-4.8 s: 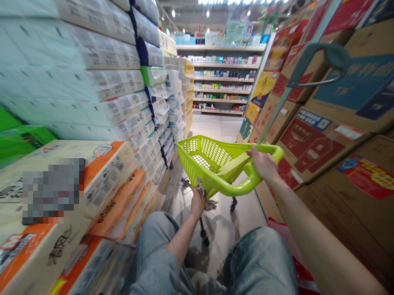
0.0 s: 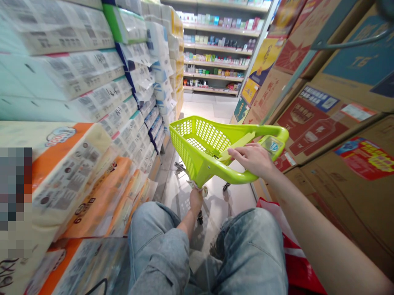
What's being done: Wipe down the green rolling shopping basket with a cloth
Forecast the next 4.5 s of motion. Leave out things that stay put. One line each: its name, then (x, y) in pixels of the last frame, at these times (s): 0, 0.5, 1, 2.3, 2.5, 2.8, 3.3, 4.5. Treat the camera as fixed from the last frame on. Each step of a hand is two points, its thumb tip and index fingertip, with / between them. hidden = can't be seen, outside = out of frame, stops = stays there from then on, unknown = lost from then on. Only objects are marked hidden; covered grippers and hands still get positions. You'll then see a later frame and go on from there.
green rolling shopping basket: (214, 150) (214, 150) (214, 152) (218, 157) (219, 158) (219, 156) (219, 156) (221, 159)
patterned grey-white cloth: (198, 188) (205, 176) (204, 177) (214, 190) (215, 186) (228, 185) (198, 166) (214, 186)
left hand: (201, 189)/(200, 190) (205, 182)/(205, 178) (204, 181)/(205, 179) (213, 196)/(215, 188) (215, 192)/(216, 186) (228, 189)/(228, 177) (199, 167)/(198, 160) (213, 189)/(215, 186)

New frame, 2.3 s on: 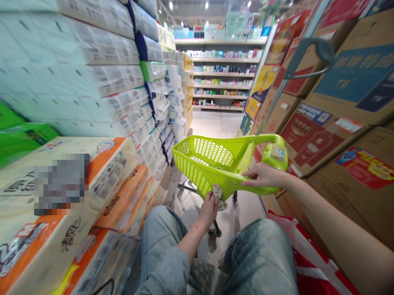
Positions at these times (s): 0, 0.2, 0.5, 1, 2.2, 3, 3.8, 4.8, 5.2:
patterned grey-white cloth: (219, 196) (220, 192) (229, 188) (204, 173) (218, 191) (207, 173) (208, 168) (218, 169) (222, 170)
left hand: (217, 201)/(220, 194) (219, 197)/(221, 192) (230, 191)/(230, 181) (205, 174)/(204, 167) (218, 193)/(219, 191) (208, 179)/(210, 170) (209, 173)/(210, 164) (214, 172)/(216, 172) (218, 174)/(218, 174)

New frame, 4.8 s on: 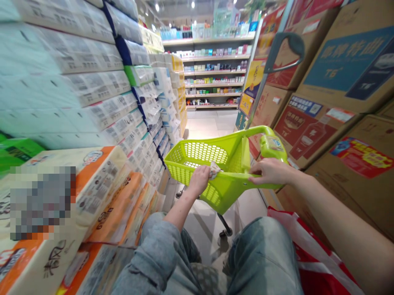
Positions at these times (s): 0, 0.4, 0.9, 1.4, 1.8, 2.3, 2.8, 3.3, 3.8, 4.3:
patterned grey-white cloth: (213, 170) (217, 171) (214, 172) (201, 172) (208, 171) (185, 171) (201, 171) (200, 189) stops
left hand: (209, 174)/(211, 174) (213, 176)/(214, 176) (208, 177)/(210, 175) (200, 176)/(200, 174) (204, 176)/(205, 172) (182, 175)/(184, 172) (196, 176)/(198, 171) (201, 188)/(200, 191) unknown
right hand: (250, 179)/(255, 180) (232, 165)/(235, 167) (231, 170)/(234, 174) (235, 170)/(238, 175) (238, 168)/(243, 175) (238, 168)/(243, 173) (238, 168)/(244, 174) (235, 168)/(240, 173) stops

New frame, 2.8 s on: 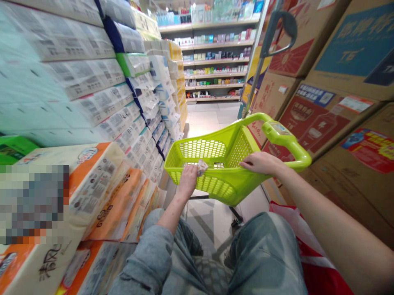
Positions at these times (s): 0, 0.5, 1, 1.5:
patterned grey-white cloth: (201, 167) (201, 185) stops
left hand: (196, 173)/(199, 167) (202, 184)/(201, 188) unknown

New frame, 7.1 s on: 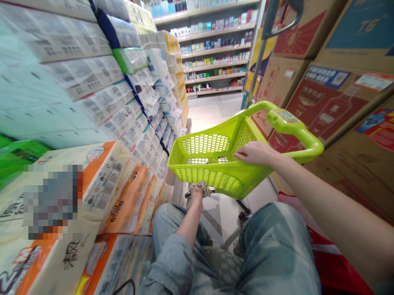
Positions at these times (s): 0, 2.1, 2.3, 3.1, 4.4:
patterned grey-white cloth: (199, 189) (197, 175) (198, 176) hidden (196, 182)
left hand: (203, 184)/(202, 187) (196, 173)/(196, 173) (197, 174)/(196, 174) unknown
right hand: (235, 156)/(242, 159) (232, 158)/(241, 162) (227, 163)/(237, 166) (215, 165)/(226, 169) (216, 169)/(228, 169)

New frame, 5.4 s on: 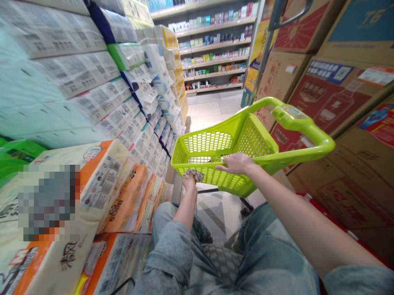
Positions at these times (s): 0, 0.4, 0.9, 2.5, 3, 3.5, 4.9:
patterned grey-white cloth: (194, 175) (194, 176) (194, 179) (192, 184) (193, 181) (186, 182) (187, 174)

